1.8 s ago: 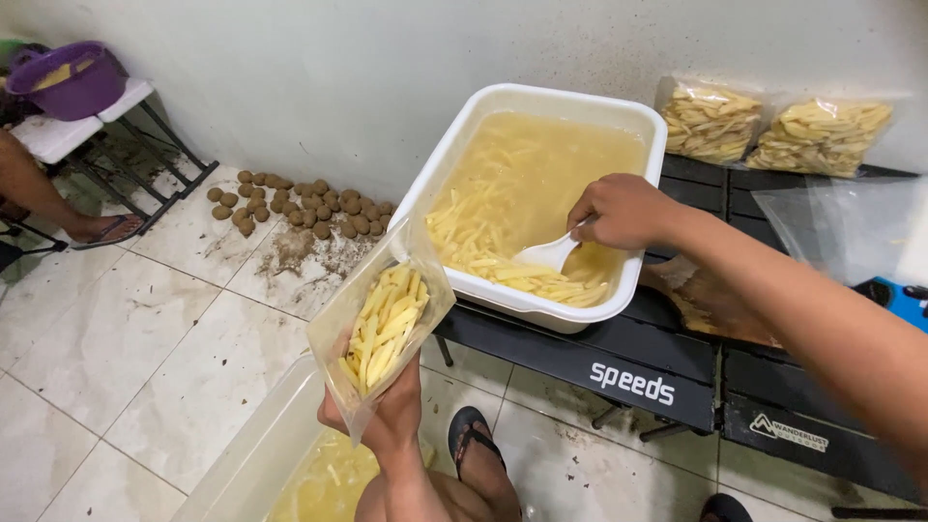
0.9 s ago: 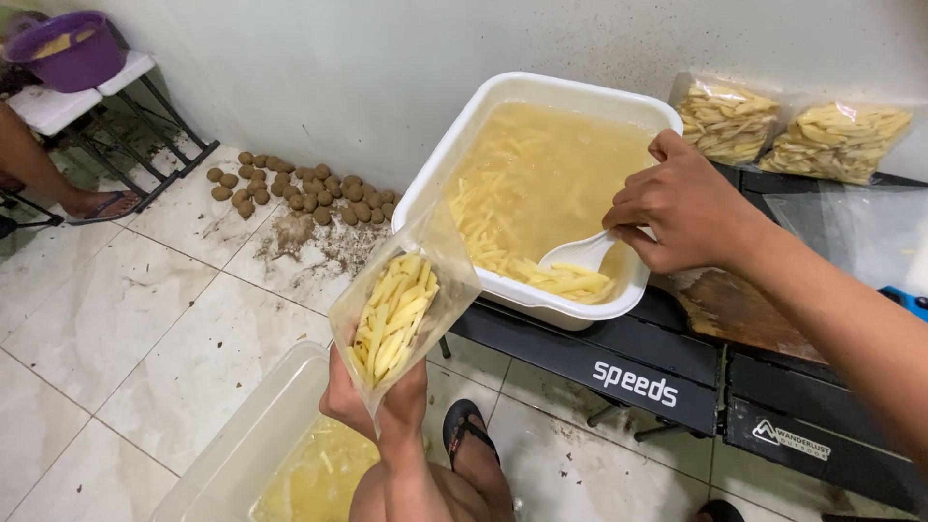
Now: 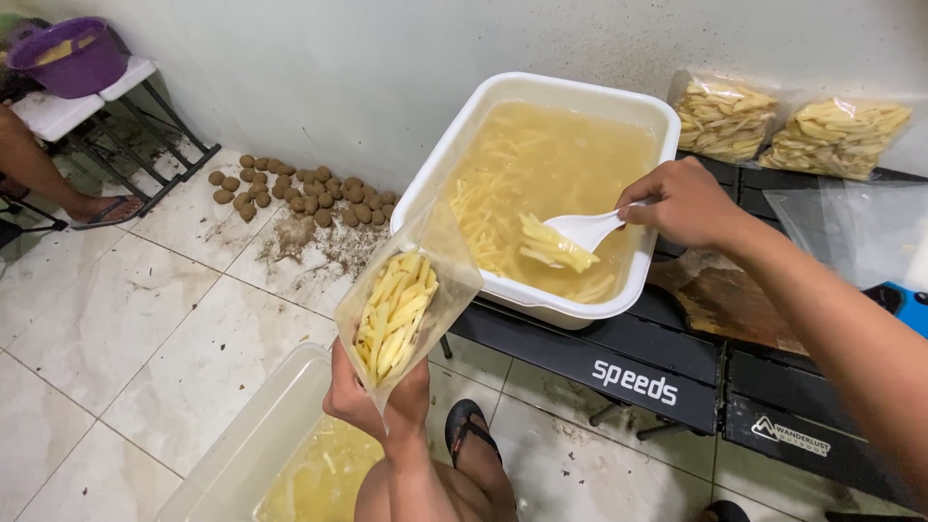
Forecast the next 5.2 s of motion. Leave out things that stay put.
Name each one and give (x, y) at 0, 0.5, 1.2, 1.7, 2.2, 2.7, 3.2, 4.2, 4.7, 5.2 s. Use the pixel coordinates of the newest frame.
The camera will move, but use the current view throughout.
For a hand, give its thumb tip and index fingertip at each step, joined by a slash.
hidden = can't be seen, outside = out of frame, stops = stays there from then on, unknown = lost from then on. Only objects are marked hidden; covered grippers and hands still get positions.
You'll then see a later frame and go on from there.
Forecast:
white plastic rice paddle: (589, 228) (584, 257) (581, 248) (606, 220) (620, 220) (591, 262) (597, 258) (783, 114) outside outside
open clear plastic bag of potato strips: (400, 307) (399, 306) (395, 300) (398, 297) (406, 295) (438, 305) (452, 314) (492, 308) (801, 357) (840, 372)
spoonful of yellow potato strips: (555, 246) (557, 279) (545, 267) (568, 236) (583, 234) (555, 280) (561, 274) (718, 134) (927, 165) (880, 277)
left hand: (419, 316)/(369, 320) (413, 318)/(373, 324) (421, 311)/(360, 320) (421, 310)/(365, 320) (423, 311)/(370, 320) (436, 312)/(385, 311) (438, 328)/(402, 320) (545, 391)/(496, 337) (801, 449)/(748, 377) (846, 468)/(786, 383)
right hand: (622, 211)/(618, 223) (616, 234)/(610, 233) (611, 237)/(615, 235) (644, 209)/(645, 203) (658, 204)/(660, 203) (624, 247)/(635, 238) (631, 245)/(642, 239) (850, 87)/(861, 97) outside outside

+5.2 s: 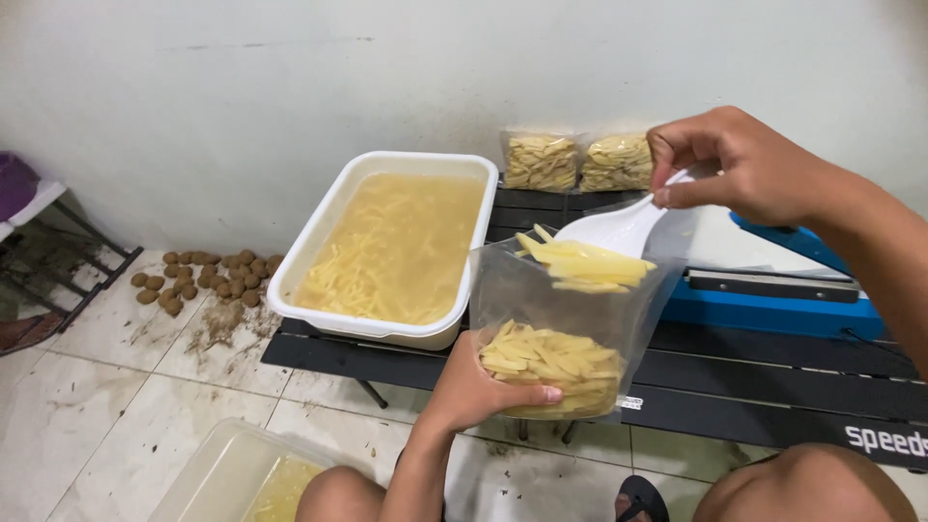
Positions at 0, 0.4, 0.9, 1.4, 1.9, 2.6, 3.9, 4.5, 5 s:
white plastic rice paddle: (621, 229) (562, 274) (502, 301) (492, 301) (489, 308) (483, 328) (663, 283) (657, 279) (666, 273)
open clear plastic bag of potato strips: (563, 334) (533, 339) (507, 338) (502, 337) (507, 336) (498, 347) (576, 309) stops
spoonful of yellow potato strips: (586, 264) (535, 312) (488, 336) hidden hidden hidden hidden hidden hidden
left hand: (562, 397)/(545, 351) (527, 403)/(520, 357) (504, 398)/(502, 359) (504, 400)/(497, 357) (499, 379)/(488, 333) (488, 390)/(486, 352) (577, 344)/(559, 326) (546, 323)/(536, 310) (530, 307)/(525, 300)
right hand: (653, 197)/(675, 202) (584, 240)/(607, 243) (527, 260)/(529, 267) (523, 250)/(542, 261) (523, 261)/(541, 269) (547, 317)/(540, 299) (637, 315)/(641, 293) (640, 305)/(638, 294) (641, 302)/(641, 291)

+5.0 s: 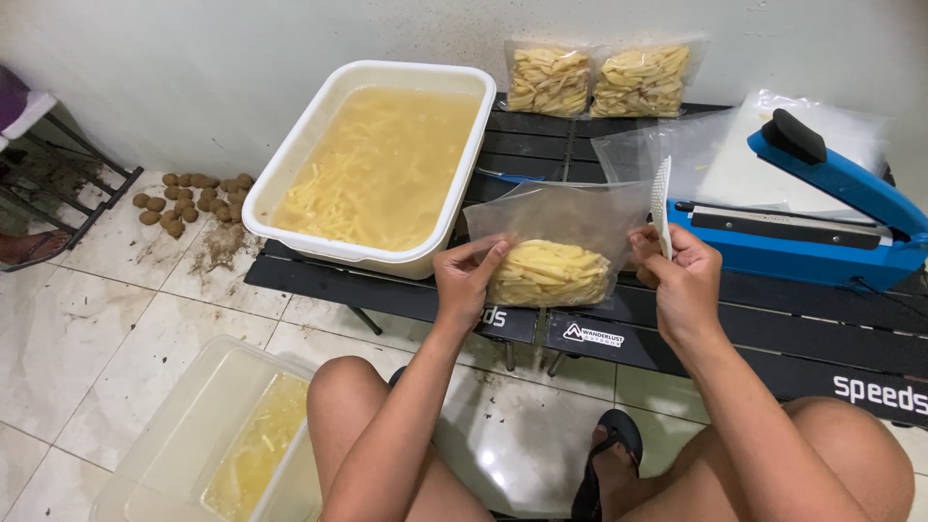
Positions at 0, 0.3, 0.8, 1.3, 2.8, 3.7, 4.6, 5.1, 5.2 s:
white plastic rice paddle: (661, 210) (661, 213) (689, 239) (681, 252) (684, 249) (694, 245) (720, 237) stops
open clear plastic bag of potato strips: (557, 249) (559, 257) (558, 261) (556, 265) (562, 249) (563, 252) (576, 246) stops
left hand: (509, 242)/(506, 234) (518, 258)/(508, 241) (547, 277)/(531, 252) (544, 268)/(533, 256) (528, 221)/(516, 223) (490, 228)/(477, 232) (493, 234)/(499, 237) (485, 227)/(506, 225) (483, 224)/(522, 206)
right hand: (630, 241)/(632, 229) (630, 248)/(631, 238) (620, 267)/(630, 238) (616, 255)/(615, 246) (623, 264)/(616, 257) (626, 260)/(612, 252) (635, 244)/(633, 261) (635, 244)/(634, 231) (633, 246)/(634, 231)

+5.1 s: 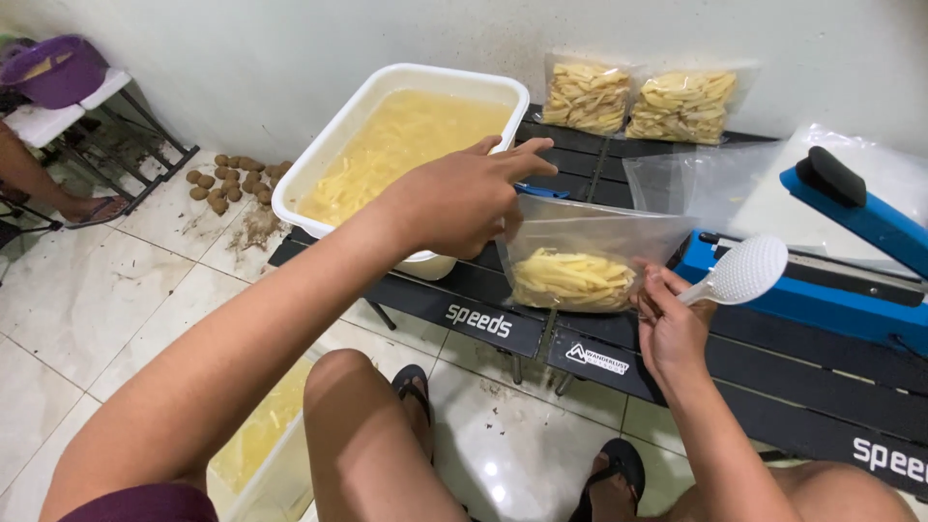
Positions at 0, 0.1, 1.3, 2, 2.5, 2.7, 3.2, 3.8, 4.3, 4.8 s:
white plastic rice paddle: (741, 273) (738, 276) (617, 202) (442, 107) (426, 156) (420, 175) (422, 186) (420, 117) (443, 184) (431, 180)
open clear plastic bag of potato strips: (586, 258) (585, 262) (421, 203) (284, 243) (233, 246) (228, 249) (241, 252) (243, 249) (249, 247) (256, 248)
left hand: (487, 237)/(509, 237) (486, 233)/(526, 219) (359, 269)/(408, 218) (225, 295)/(275, 244) (173, 301)/(225, 246) (170, 304)/(221, 249) (183, 303)/(231, 251) (179, 298)/(234, 246) (191, 297)/(239, 248) (198, 297)/(242, 252)
right hand: (647, 272)/(648, 258) (646, 273)/(648, 258) (488, 234)/(472, 219) (492, 96)/(489, 114) (462, 142)/(461, 144) (452, 165)/(462, 168) (451, 151)/(463, 166) (450, 122)/(451, 126) (448, 164)/(450, 175) (466, 141)/(476, 165)

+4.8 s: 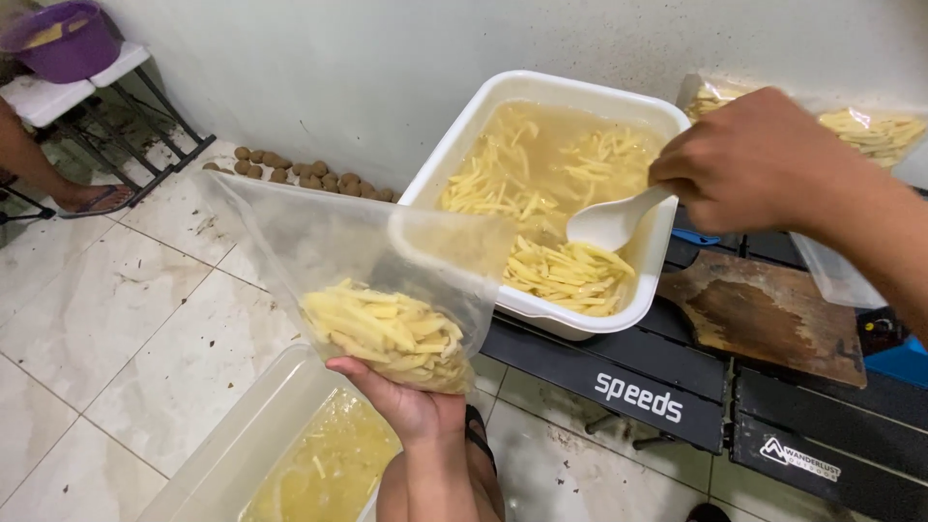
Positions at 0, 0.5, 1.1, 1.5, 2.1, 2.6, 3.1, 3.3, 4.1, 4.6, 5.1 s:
white plastic rice paddle: (612, 220) (579, 235) (610, 240) (599, 231) (575, 260) (598, 139) (598, 168) (597, 180) (597, 231) (579, 239) (581, 261)
left hand: (331, 368)/(359, 295) (339, 365)/(367, 291) (339, 362)/(366, 288) (343, 363)/(369, 292) (346, 363)/(375, 293) (338, 365)/(367, 294) (328, 365)/(357, 290) (332, 362)/(360, 289) (342, 358)/(369, 290) (348, 354)/(377, 288) (347, 351)/(376, 287)
right hand: (684, 178)/(679, 207) (640, 224)/(642, 230) (638, 226)/(630, 237) (647, 198)/(630, 218) (637, 246)/(625, 245) (659, 130)/(649, 148) (606, 162)/(612, 167) (611, 184)/(619, 191) (656, 186)/(654, 203) (630, 215)/(633, 224) (609, 238)/(601, 248)

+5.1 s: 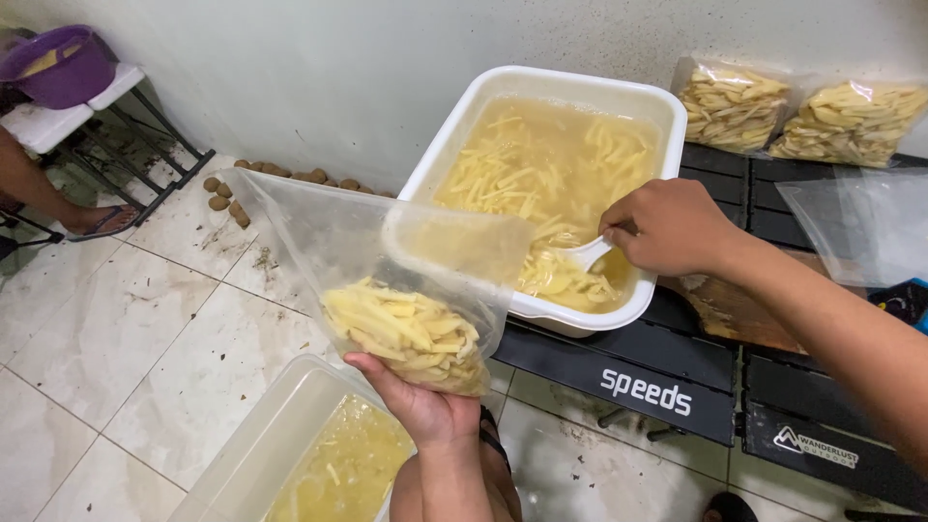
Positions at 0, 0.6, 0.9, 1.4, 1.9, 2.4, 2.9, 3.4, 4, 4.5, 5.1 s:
white plastic rice paddle: (586, 254) (577, 215) (546, 245) (566, 238) (590, 206) (570, 252) (574, 247) (578, 265) (564, 247) (577, 210) (531, 240)
left hand: (351, 361)/(378, 293) (352, 363)/(378, 297) (358, 362)/(380, 300) (346, 369)/(364, 306) (358, 363)/(379, 300) (348, 371)/(367, 304) (353, 362)/(380, 295) stops
right hand: (614, 230)/(606, 239) (637, 195)/(641, 213) (573, 226)/(574, 246) (603, 209)/(599, 232) (656, 182)/(643, 188) (611, 236)/(604, 247) (621, 214)/(611, 227) (628, 239)/(616, 249) (606, 215)/(600, 231) (625, 195)/(627, 219) (565, 216)/(557, 228)

